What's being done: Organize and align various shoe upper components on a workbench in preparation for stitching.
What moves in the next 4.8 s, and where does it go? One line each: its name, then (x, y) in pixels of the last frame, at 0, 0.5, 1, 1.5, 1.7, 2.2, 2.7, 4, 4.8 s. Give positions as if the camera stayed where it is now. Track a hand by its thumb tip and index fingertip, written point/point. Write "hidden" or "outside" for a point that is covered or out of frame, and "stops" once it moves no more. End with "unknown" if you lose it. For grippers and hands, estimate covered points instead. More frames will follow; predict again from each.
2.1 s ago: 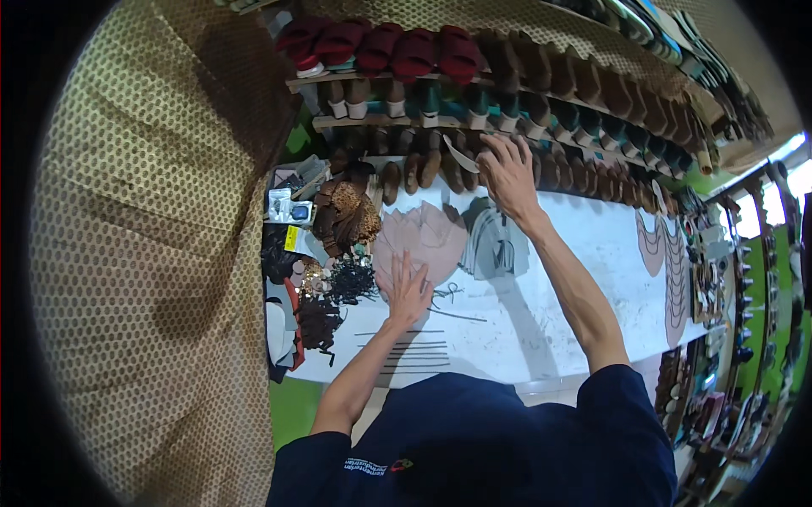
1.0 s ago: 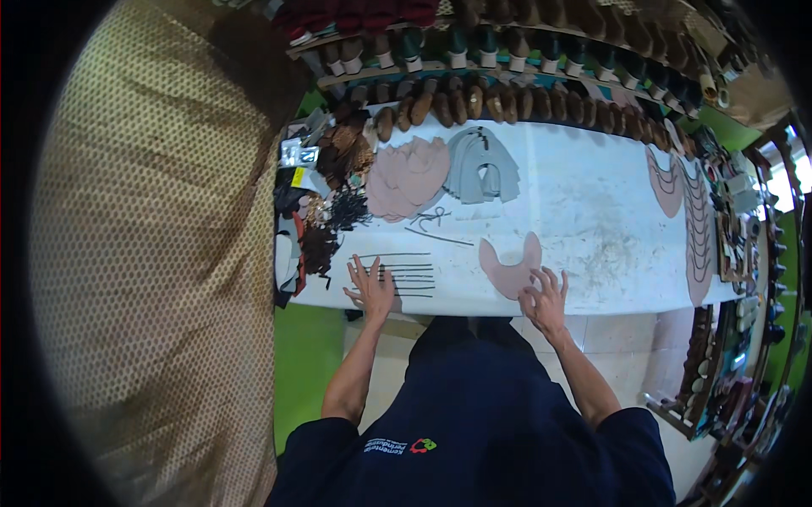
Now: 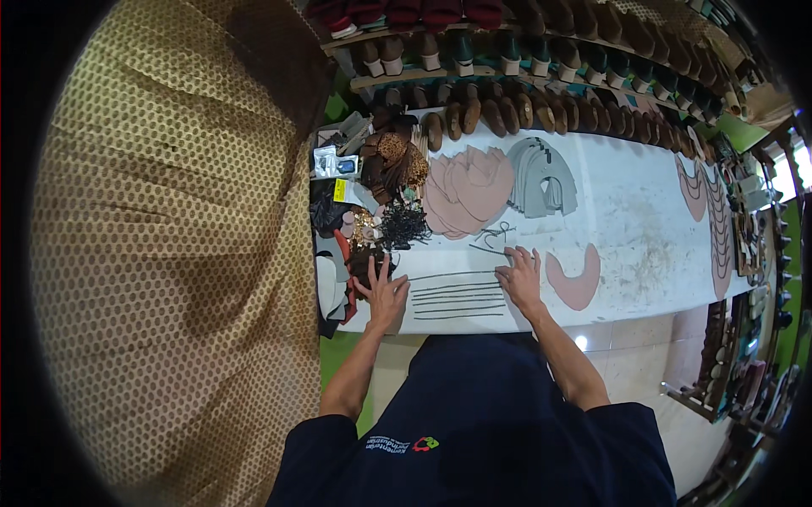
thin black strip: (453, 273) (453, 273) (537, 279) (578, 290) (577, 289) (584, 290) (580, 279) stops
left hand: (408, 285)/(406, 278) (409, 283)/(405, 283) (482, 270)/(485, 265) (540, 277)/(542, 275) (536, 277)/(542, 273) (531, 272)/(540, 259) (534, 272)/(540, 260) (536, 270)/(545, 253) (538, 276)/(551, 260)
right hand: (498, 276)/(498, 271) (501, 272)/(501, 270) (574, 295)/(575, 294) (617, 316)/(618, 312) (593, 299)/(595, 295) (550, 276)/(552, 274) (551, 259)/(553, 258) (564, 274)/(564, 272) (560, 276)/(562, 277)

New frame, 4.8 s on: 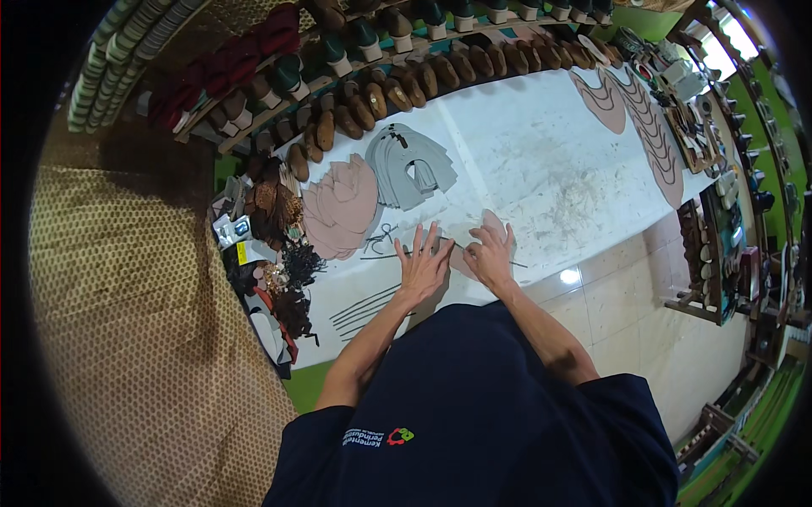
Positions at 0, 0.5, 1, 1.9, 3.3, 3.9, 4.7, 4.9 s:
left hand: (445, 260)/(453, 239) (449, 263)/(457, 242) (453, 264)/(457, 243) (451, 264)/(457, 242) (455, 268)/(467, 250) (458, 273)/(467, 253) stops
right hand: (466, 252)/(470, 252) (465, 254)/(469, 252) (480, 260)/(483, 256) (472, 267)/(478, 268) (478, 261)/(481, 260) (480, 256)/(481, 255) stops

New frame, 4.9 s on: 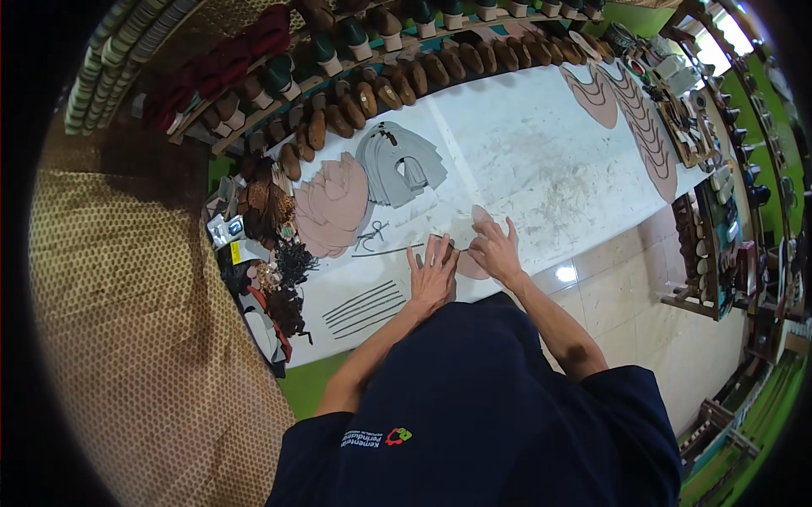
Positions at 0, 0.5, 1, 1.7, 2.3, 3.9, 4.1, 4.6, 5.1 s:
right hand: (470, 252)/(475, 248) (476, 255)/(479, 251) (478, 247)/(481, 246) (478, 247)/(483, 247) (481, 244)/(488, 240) (504, 230)/(504, 224) (497, 230)/(495, 224) (490, 234)/(488, 231) (488, 233)/(488, 229)

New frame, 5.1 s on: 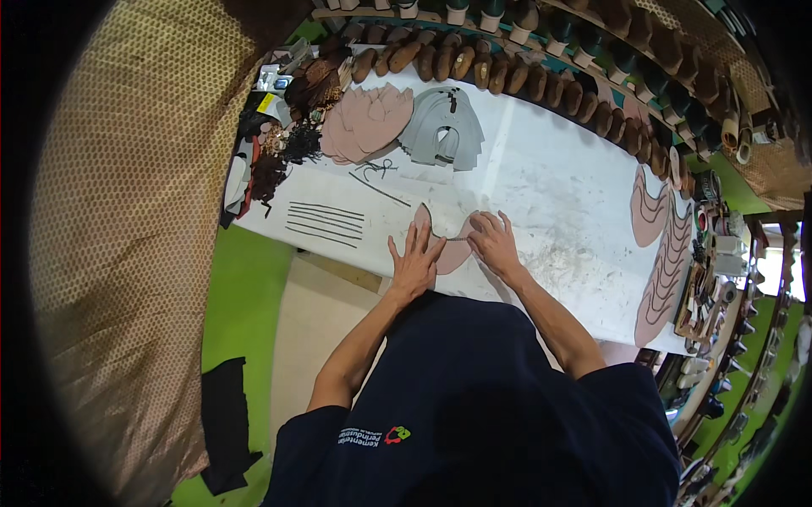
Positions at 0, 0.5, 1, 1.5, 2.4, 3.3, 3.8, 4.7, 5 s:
left hand: (431, 263)/(445, 237) (434, 264)/(451, 239) (437, 265)/(453, 238) (443, 264)/(457, 237) (449, 263)/(460, 236) (448, 263)/(461, 233) (448, 262)/(465, 233) stops
right hand: (470, 240)/(473, 237) (470, 237)/(472, 234) (469, 235)/(473, 233) (469, 232)/(472, 227) (467, 228)/(468, 223) (475, 235)/(481, 226) (476, 223)/(478, 218) stops

